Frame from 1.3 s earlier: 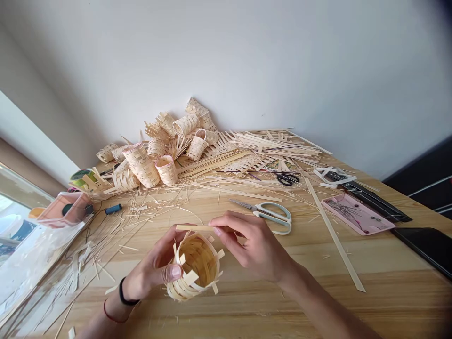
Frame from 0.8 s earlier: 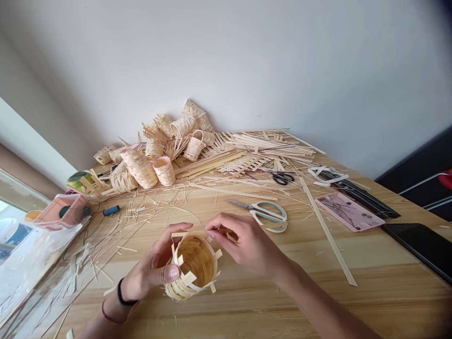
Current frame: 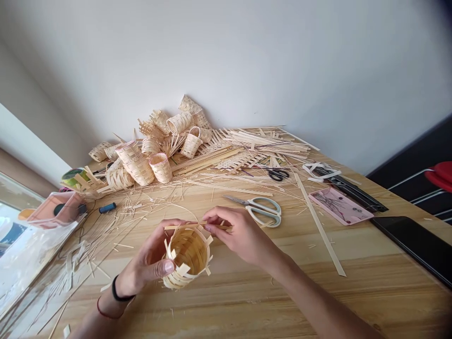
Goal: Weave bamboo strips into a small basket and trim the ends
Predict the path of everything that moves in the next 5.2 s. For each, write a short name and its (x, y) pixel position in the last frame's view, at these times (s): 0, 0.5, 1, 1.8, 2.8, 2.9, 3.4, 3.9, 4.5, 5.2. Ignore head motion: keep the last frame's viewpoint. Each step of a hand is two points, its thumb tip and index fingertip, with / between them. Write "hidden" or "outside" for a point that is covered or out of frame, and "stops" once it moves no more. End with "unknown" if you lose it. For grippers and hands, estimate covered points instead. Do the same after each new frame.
small unfinished woven bamboo basket: (186, 256) (186, 248) (184, 240) (184, 240) (178, 239) (179, 238) (183, 241) (183, 238) (180, 236) (177, 233)
flat bamboo weaving strip: (194, 226) (197, 218) (203, 215) (202, 220) (199, 220) (201, 219) (202, 223) (201, 226) (214, 245) (202, 252)
left hand: (172, 265)/(185, 224) (177, 261)/(181, 223) (187, 257)/(183, 221) (184, 259)/(175, 225) (185, 251)/(178, 218) (184, 250)/(179, 219) (188, 254)/(189, 230) (190, 250)/(179, 220) (191, 247)/(175, 217) (188, 241)/(172, 215)
right hand: (206, 225)/(203, 227) (211, 218)/(206, 221) (216, 219)/(207, 224) (209, 223)/(202, 227) (212, 220)/(204, 219) (213, 219)/(204, 220) (211, 224)/(202, 221) (206, 228)/(204, 228) (204, 234)/(200, 232) (203, 244)/(200, 245)

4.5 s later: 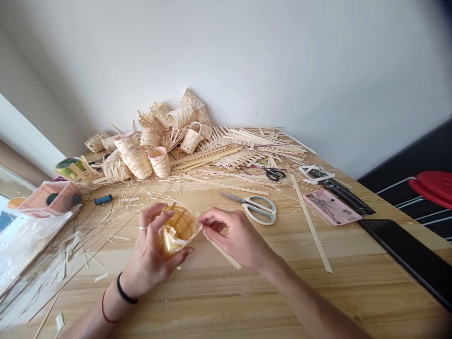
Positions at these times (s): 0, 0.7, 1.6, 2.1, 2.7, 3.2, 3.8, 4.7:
flat bamboo weaving strip: (210, 239) (199, 245) (193, 247) (191, 240) (188, 238) (187, 230) (189, 231) hidden
left hand: (187, 241)/(174, 210) (185, 235)/(171, 208) (182, 242)/(184, 213) (183, 237)/(184, 208) (181, 237)/(180, 204) (182, 236)/(182, 206) (186, 239)/(181, 207) (186, 239)/(191, 220)
right hand: (202, 228)/(197, 226) (200, 238)/(197, 239) (202, 238)/(196, 242) (193, 241)/(192, 243) (193, 239)/(193, 245) (192, 233)/(195, 240) (192, 232)/(199, 239) (192, 228)/(201, 238)

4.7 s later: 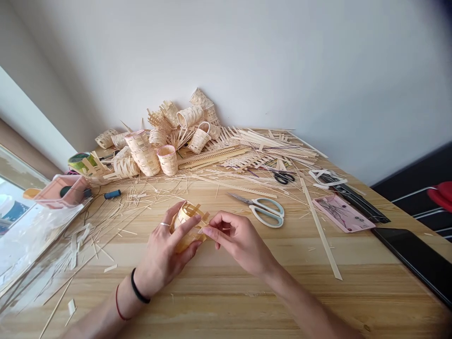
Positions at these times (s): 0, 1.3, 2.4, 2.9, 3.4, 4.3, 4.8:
left hand: (193, 236)/(199, 218) (193, 238)/(185, 211) (197, 242)/(201, 228) (197, 245)/(195, 219) (198, 245)/(190, 215) (194, 237)/(197, 215) (194, 239)/(200, 219)
right hand: (201, 226)/(209, 236) (201, 227)/(206, 235) (200, 233)/(215, 242) (197, 230)/(213, 235) (203, 231)/(208, 235) (206, 228)/(202, 228) (207, 228)/(201, 228)

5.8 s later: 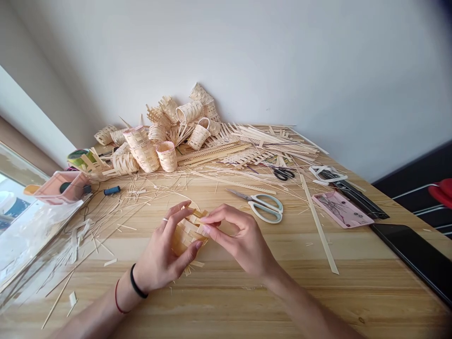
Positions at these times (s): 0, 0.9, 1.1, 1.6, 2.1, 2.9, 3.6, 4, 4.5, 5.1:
small unfinished woven bamboo basket: (188, 232) (188, 229) (189, 230) (184, 227) (186, 228) (180, 230) (178, 232) (185, 237) (198, 223) (200, 224)
left hand: (197, 241)/(194, 212) (198, 240)/(189, 206) (198, 242)/(189, 207) (193, 236)/(185, 208) (194, 238)/(186, 208) (183, 227)/(173, 202) (175, 220)/(166, 204) (180, 247)/(168, 210) (187, 237)/(185, 203) (183, 241)/(188, 207)
right hand: (203, 225)/(199, 225) (200, 227)/(202, 228) (199, 227)/(208, 223) (202, 225)/(200, 226) (200, 227)/(204, 228) (210, 219)/(206, 211) (204, 229)/(200, 204) (210, 230)/(199, 203) (203, 246)/(200, 199) (198, 259)/(201, 199)

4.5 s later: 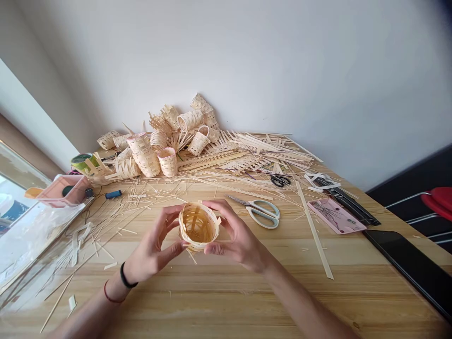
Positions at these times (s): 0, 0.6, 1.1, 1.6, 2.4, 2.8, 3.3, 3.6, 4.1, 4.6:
small unfinished woven bamboo basket: (198, 227) (200, 228) (202, 238) (201, 239) (204, 236) (203, 240) (204, 238) (202, 241) (203, 241) (199, 234)
left hand: (187, 241)/(185, 208) (184, 244)/(188, 211) (186, 253)/(191, 216) (186, 249)/(191, 217) (186, 243)/(189, 216) (179, 246)/(189, 242) (181, 238)/(187, 246) (176, 237)/(191, 241) (177, 237)/(193, 234) (188, 246)/(189, 213)
right hand: (203, 249)/(200, 203) (198, 262)/(201, 203) (198, 281)/(196, 212) (197, 274)/(193, 216) (199, 264)/(195, 215) (197, 276)/(192, 220) (197, 276)/(193, 217) (197, 282)/(191, 219) (199, 284)/(192, 217) (198, 270)/(202, 210)

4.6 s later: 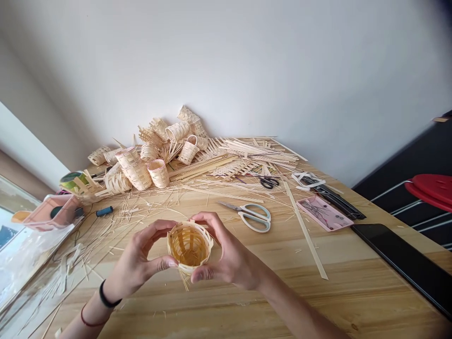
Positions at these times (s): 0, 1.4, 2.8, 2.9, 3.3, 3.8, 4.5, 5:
small unfinished woven bamboo basket: (189, 247) (183, 238) (185, 239) (185, 240) (191, 257) (192, 244) (194, 238) (184, 252)
left hand: (178, 261)/(179, 226) (169, 240)/(164, 228) (170, 248)/(171, 225) (170, 248)/(171, 224) (171, 262)/(173, 235) (170, 243)/(173, 232) (185, 272)/(182, 226) (179, 274)/(180, 232)
right hand: (188, 286)/(192, 221) (189, 262)/(185, 218) (189, 261)/(186, 217) (189, 261)/(187, 218) (191, 305)/(186, 229) (185, 278)/(191, 222) (181, 264)/(197, 216) (200, 231)/(195, 233)

